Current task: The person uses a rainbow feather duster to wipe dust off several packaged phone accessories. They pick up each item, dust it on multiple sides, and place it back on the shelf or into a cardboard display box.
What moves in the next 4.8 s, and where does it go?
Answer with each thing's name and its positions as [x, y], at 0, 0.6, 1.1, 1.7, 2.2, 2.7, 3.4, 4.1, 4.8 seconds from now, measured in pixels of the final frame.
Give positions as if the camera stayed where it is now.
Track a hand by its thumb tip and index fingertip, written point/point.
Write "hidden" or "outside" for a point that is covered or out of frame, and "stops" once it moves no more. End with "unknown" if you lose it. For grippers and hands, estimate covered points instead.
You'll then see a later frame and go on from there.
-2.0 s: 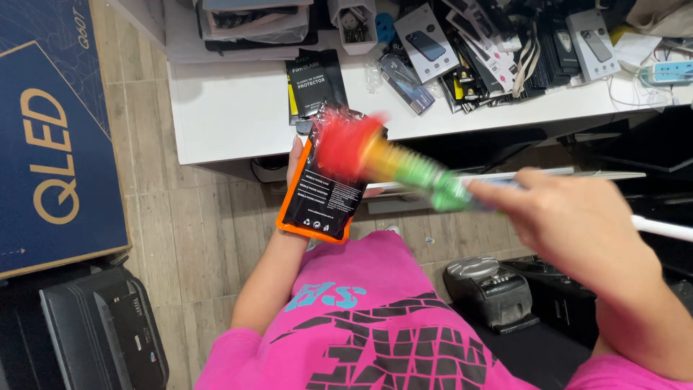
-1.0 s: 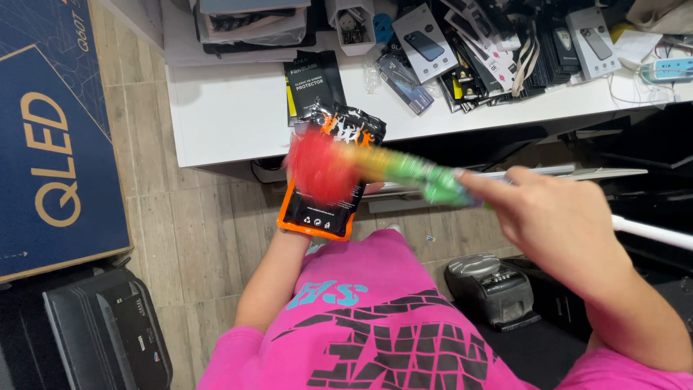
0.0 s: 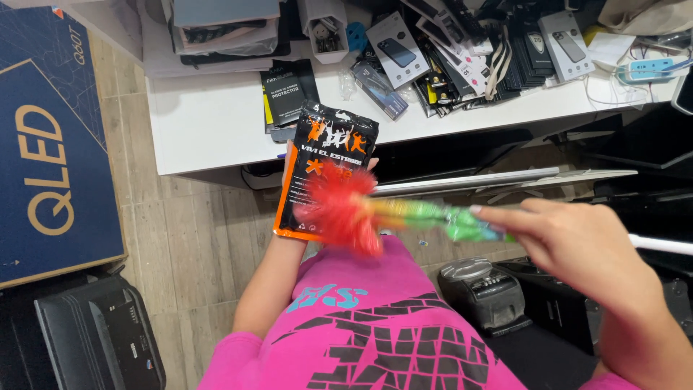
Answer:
rainbow feather duster: [420, 214] [465, 173] [537, 141] [498, 204] [505, 185] [501, 206] [483, 223] [465, 238] [461, 196]
purple phone case in black and orange pouch: [325, 173] [368, 202] [385, 229] [373, 215] [397, 211] [417, 209] [418, 199] [365, 172] [347, 189]
left hand: [298, 147]/[346, 142] [358, 164]/[397, 159] [392, 188]/[419, 186] [351, 187]/[352, 182] [371, 181]/[376, 178] [389, 184]/[395, 179] [376, 179]/[388, 183] [317, 183]/[332, 182] [306, 202]/[320, 201]
right hand: [519, 232]/[478, 207] [561, 212]/[527, 187] [657, 182]/[619, 155] [616, 213]/[576, 199] [613, 198]/[578, 179] [610, 210]/[561, 194] [597, 229]/[545, 215] [553, 263]/[523, 245] [540, 225]/[509, 207]

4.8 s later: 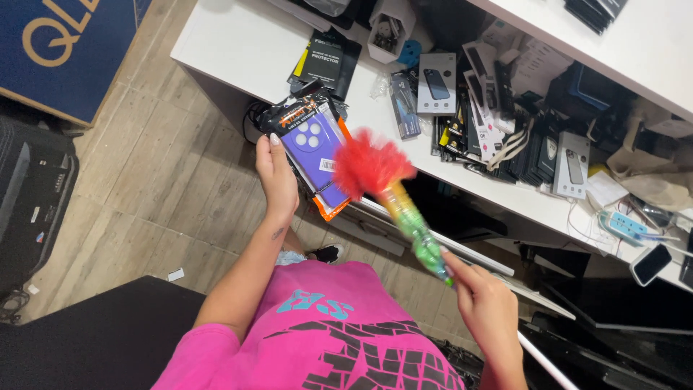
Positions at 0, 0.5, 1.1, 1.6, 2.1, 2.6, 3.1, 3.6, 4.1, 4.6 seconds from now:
rainbow feather duster: [409, 220] [355, 103] [128, 17] [99, 23] [143, 41] [81, 37] [47, 49] [72, 49] [36, 70] [50, 93]
purple phone case in black and orange pouch: [315, 152] [245, 151] [111, 145] [68, 134] [86, 139] [53, 142] [69, 148] [80, 149] [66, 152] [84, 158]
left hand: [272, 138]/[285, 147] [197, 130]/[217, 129] [85, 113]/[92, 109] [24, 108]/[27, 109] [47, 117]/[43, 106] [35, 110]/[32, 115] [59, 113]/[54, 119] [57, 116]/[55, 122] [59, 132]/[60, 125] [73, 136]/[64, 131]
right hand: [460, 282]/[444, 251] [379, 159]/[381, 132] [140, 102]/[165, 57] [109, 108]/[134, 56] [137, 119]/[158, 82] [88, 119]/[102, 73] [91, 127]/[99, 76] [101, 121]/[111, 75] [89, 136]/[91, 87] [101, 144]/[98, 103]

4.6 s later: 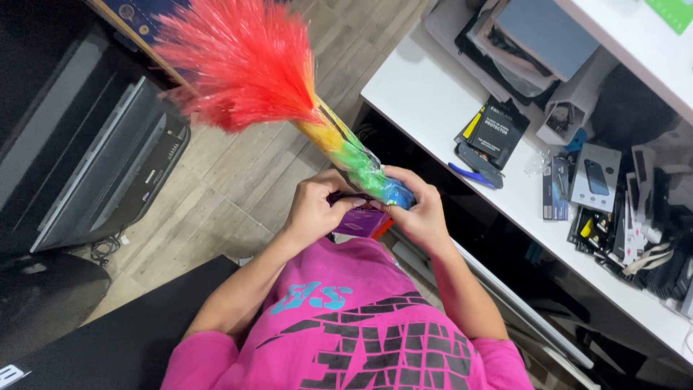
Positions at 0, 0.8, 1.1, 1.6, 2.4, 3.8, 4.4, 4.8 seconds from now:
rainbow feather duster: [346, 154] [364, 118] [341, 97] outside outside outside outside outside
purple phone case in black and orange pouch: [363, 218] [331, 215] [313, 195] [283, 56] outside outside hidden hidden
left hand: [364, 199]/[359, 193] [320, 178]/[313, 189] [295, 162]/[290, 175] [261, 26]/[259, 29] outside unknown
right hand: [372, 205]/[384, 172] [361, 183]/[372, 154] [340, 162]/[350, 132] [302, 33]/[311, 14] outside outside outside outside

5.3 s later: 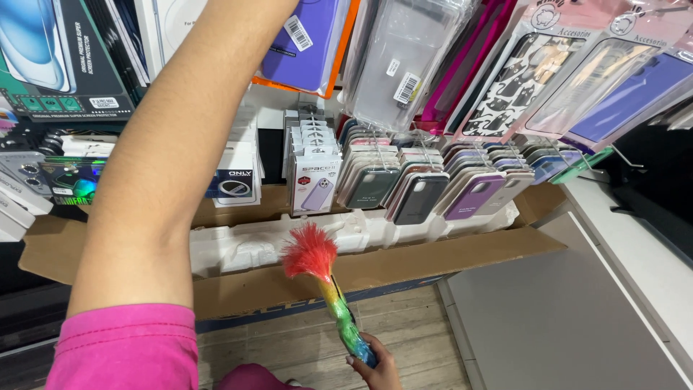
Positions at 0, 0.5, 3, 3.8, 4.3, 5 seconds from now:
left hand: [320, 73]/[306, 79] [360, 10]/[342, 25] unknown

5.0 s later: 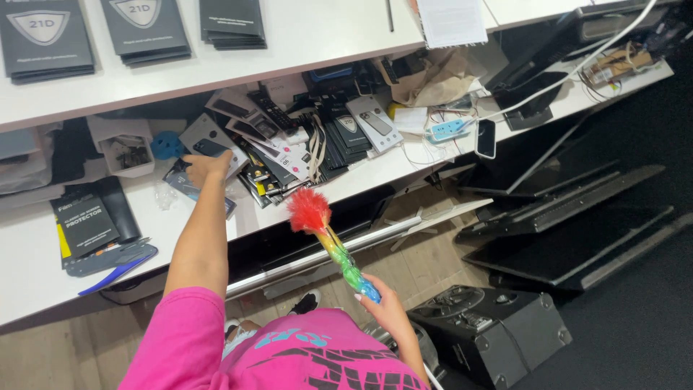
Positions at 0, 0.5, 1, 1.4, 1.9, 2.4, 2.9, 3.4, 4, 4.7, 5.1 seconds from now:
rainbow feather duster: [339, 255] [304, 260] [270, 241] [187, 260] [133, 273] [147, 259] [165, 269] [191, 271] [164, 336] [197, 285] [187, 318]
white box with blue phone case picture: [212, 145] [201, 142] [161, 183] [99, 230] [66, 251] [73, 262] [73, 258] [74, 256] [68, 246] [63, 246] [50, 248]
left hand: [230, 151]/[189, 160] [237, 150]/[194, 160] [125, 200]/[163, 199] [53, 261]/[92, 245] [16, 288]/[59, 267] [24, 288]/[67, 269] [11, 303]/[81, 270] [9, 298]/[78, 266] [3, 296]/[56, 271] [67, 309]/[20, 254] [75, 306]/outside
right hand: [358, 296]/[359, 277] [330, 295]/[329, 275] [293, 286]/[294, 257] [236, 297]/[220, 275] [204, 301]/[168, 281] [212, 304]/[181, 277] [233, 317]/[203, 288] [252, 324]/[222, 294] [231, 362]/[202, 341] [251, 337]/[228, 307] [251, 355]/[221, 327]

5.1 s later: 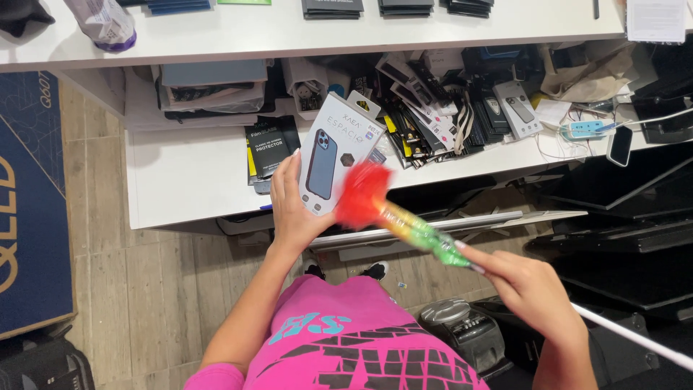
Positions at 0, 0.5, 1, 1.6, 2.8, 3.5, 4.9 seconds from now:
rainbow feather duster: [422, 234] [470, 200] [474, 200] [488, 200] [498, 210] [514, 177] [465, 138]
white box with blue phone case picture: [337, 154] [336, 163] [333, 170] [336, 182] [338, 170] [350, 177] [387, 156]
left hand: [345, 204]/[298, 155] [307, 203]/[300, 144] [295, 209]/[305, 145] [300, 216]/[311, 155] [307, 207]/[313, 146] [320, 215]/[319, 155] [387, 214]/[331, 161]
right hand: [486, 273]/[460, 246] [563, 254]/[520, 214] [572, 225]/[525, 202] [600, 228]/[544, 199] [604, 232]/[558, 209] [608, 211]/[572, 189] [424, 194]/[440, 163]

